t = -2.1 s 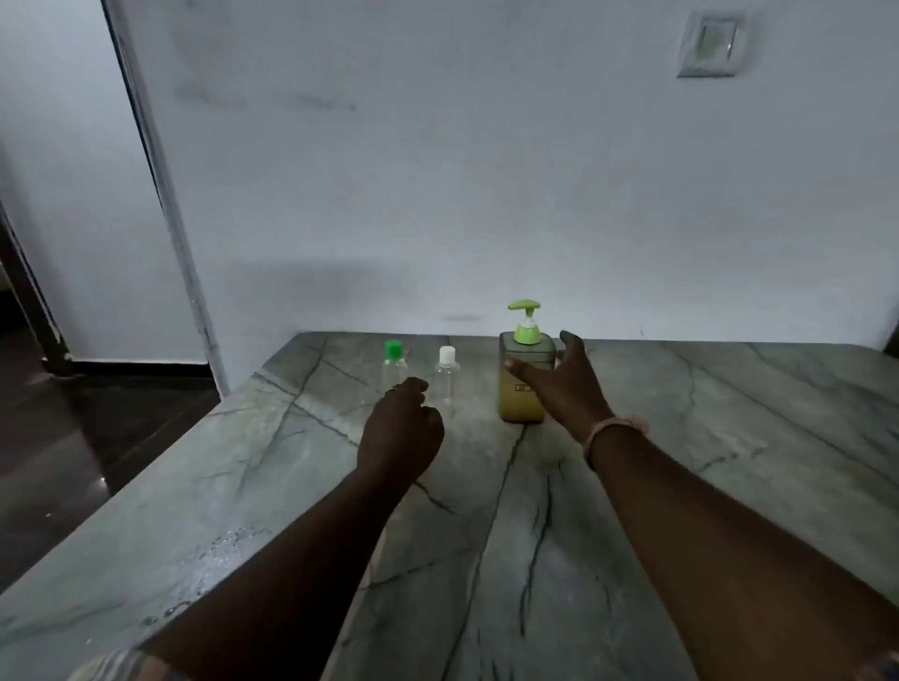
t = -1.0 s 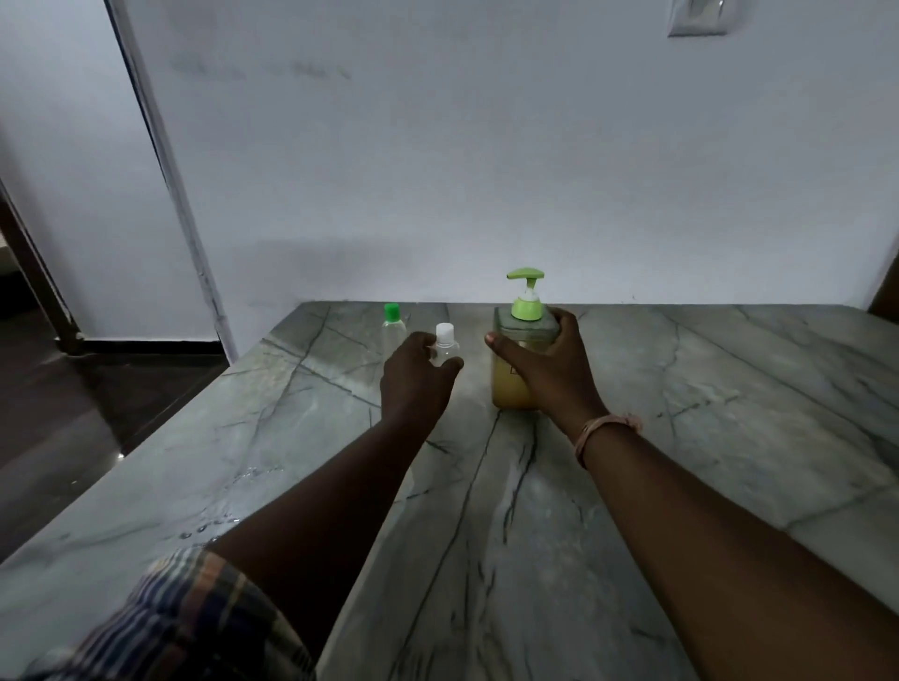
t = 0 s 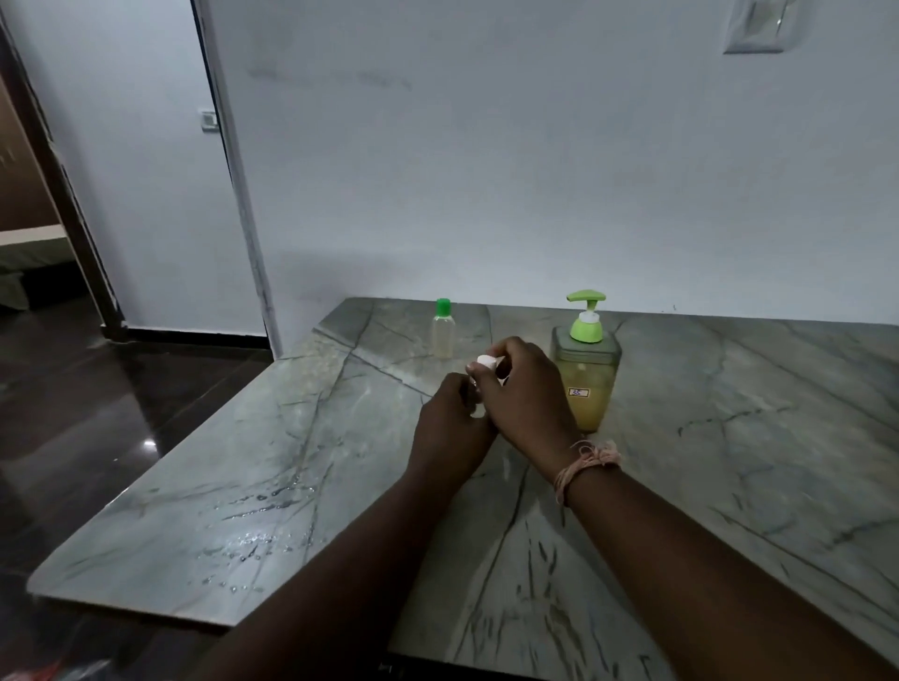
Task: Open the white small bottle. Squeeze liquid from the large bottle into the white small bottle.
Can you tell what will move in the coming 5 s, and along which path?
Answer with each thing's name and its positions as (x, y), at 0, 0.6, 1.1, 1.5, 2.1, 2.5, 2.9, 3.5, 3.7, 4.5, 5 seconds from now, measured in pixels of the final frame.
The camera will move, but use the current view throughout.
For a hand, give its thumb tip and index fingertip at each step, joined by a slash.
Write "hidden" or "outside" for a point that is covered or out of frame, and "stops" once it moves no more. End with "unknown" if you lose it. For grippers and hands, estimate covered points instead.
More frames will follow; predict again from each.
small clear plastic bottle: (478, 399) (474, 392) (469, 390) (465, 390) (451, 381) (441, 380) (448, 379) (478, 371) (496, 357) (522, 341) (525, 337)
small white bottle cap: (487, 362) (480, 364) (480, 360) (487, 359) (494, 367) (482, 380) (471, 392) hidden hidden hidden hidden
left hand: (498, 408)/(480, 385) (489, 396)/(484, 381) (487, 394)/(478, 370) (486, 399)/(463, 368) (453, 382)/(455, 364) (444, 378)/(440, 363) (452, 381)/(451, 364) (492, 373)/(477, 365) (511, 360)/(497, 352) (548, 346)/(529, 311) (549, 342)/(532, 313)
right hand: (474, 360)/(488, 357) (483, 368)/(468, 343) (472, 366)/(485, 319) (476, 362)/(486, 322) (496, 362)/(486, 351) (465, 384)/(468, 384) (478, 377)/(483, 372) (611, 288)/(609, 286) (614, 276)/(601, 292) (554, 266)/(553, 297) (546, 276)/(552, 294)

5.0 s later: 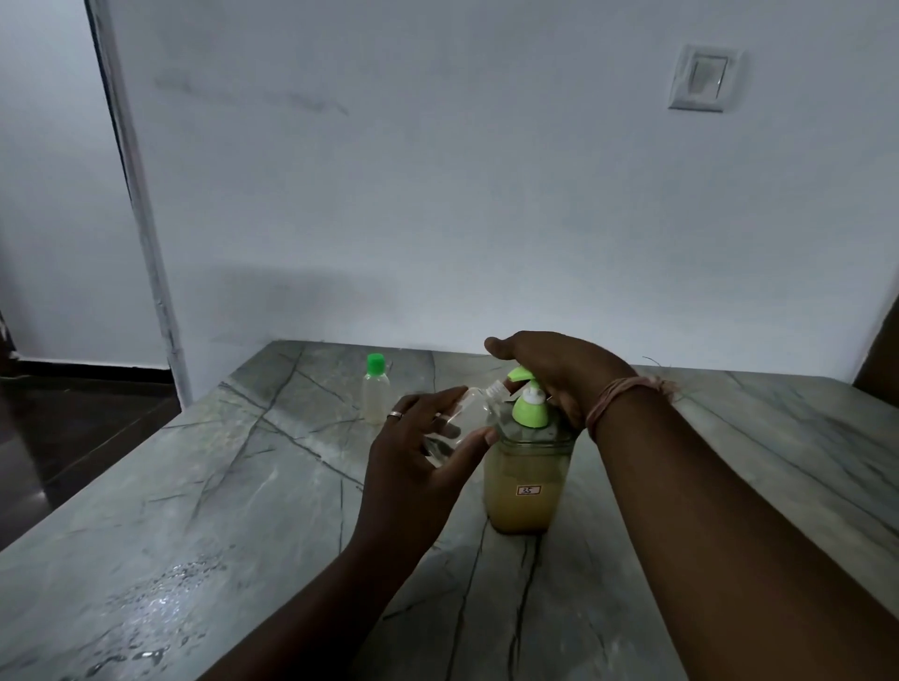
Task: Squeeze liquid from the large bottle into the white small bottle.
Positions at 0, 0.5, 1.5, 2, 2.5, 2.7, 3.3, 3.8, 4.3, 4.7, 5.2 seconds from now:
left hand: (491, 431)/(471, 390) (499, 429)/(478, 385) (505, 435)/(481, 389) (506, 434)/(481, 388) (480, 413)/(482, 388) (465, 429)/(475, 394) (450, 423)/(467, 395) (448, 426)/(466, 395) stops
right hand: (489, 339)/(497, 359) (489, 352)/(504, 364) (495, 351)/(517, 360) (487, 346)/(520, 365) (488, 338)/(513, 361) (492, 345)/(520, 368) (498, 339)/(519, 359) (497, 339)/(521, 365) stops

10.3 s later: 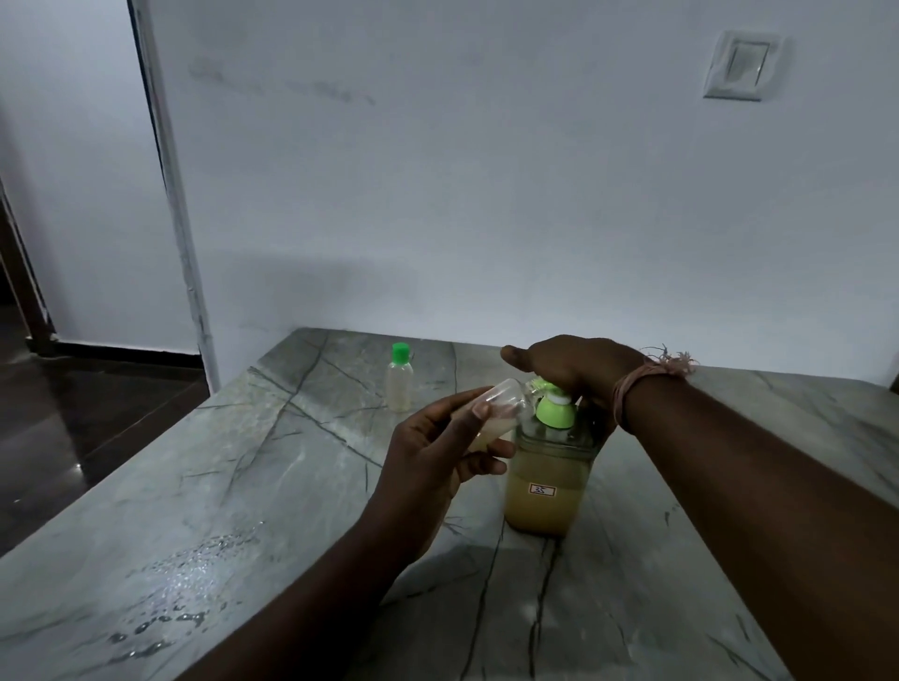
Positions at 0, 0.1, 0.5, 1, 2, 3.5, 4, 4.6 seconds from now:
left hand: (481, 411)/(497, 395) (480, 411)/(499, 394) (475, 419)/(495, 393) (489, 435)/(499, 394) (461, 412)/(499, 390) stops

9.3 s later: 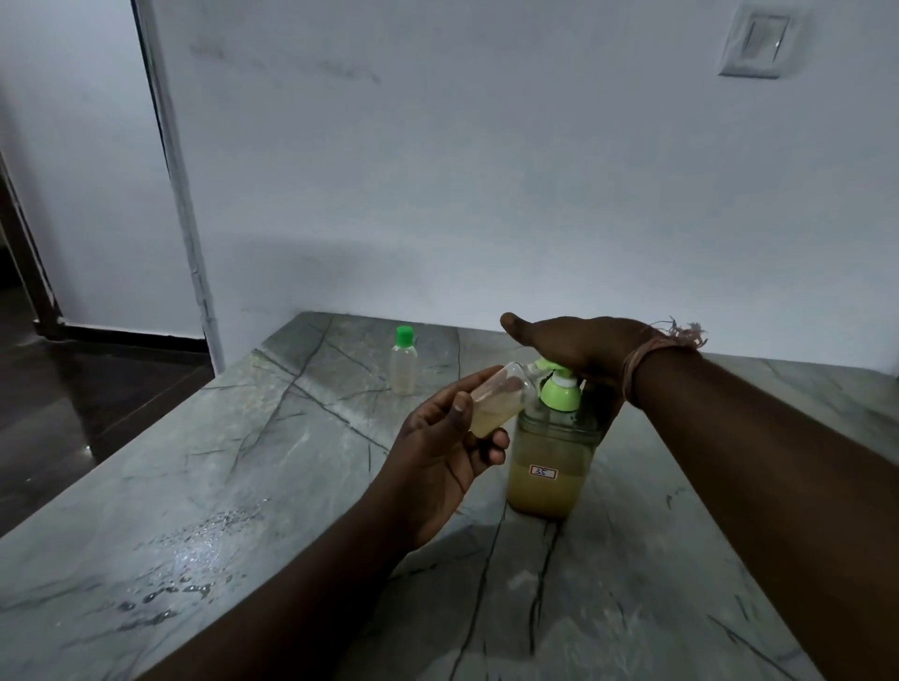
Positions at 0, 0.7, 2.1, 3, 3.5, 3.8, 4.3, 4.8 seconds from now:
right hand: (505, 311)/(536, 339) (509, 310)/(543, 339) (565, 314)/(561, 326) (524, 307)/(551, 335) (521, 306)/(550, 335) (526, 311)/(547, 339) (521, 309)/(546, 333) (522, 308)/(549, 332)

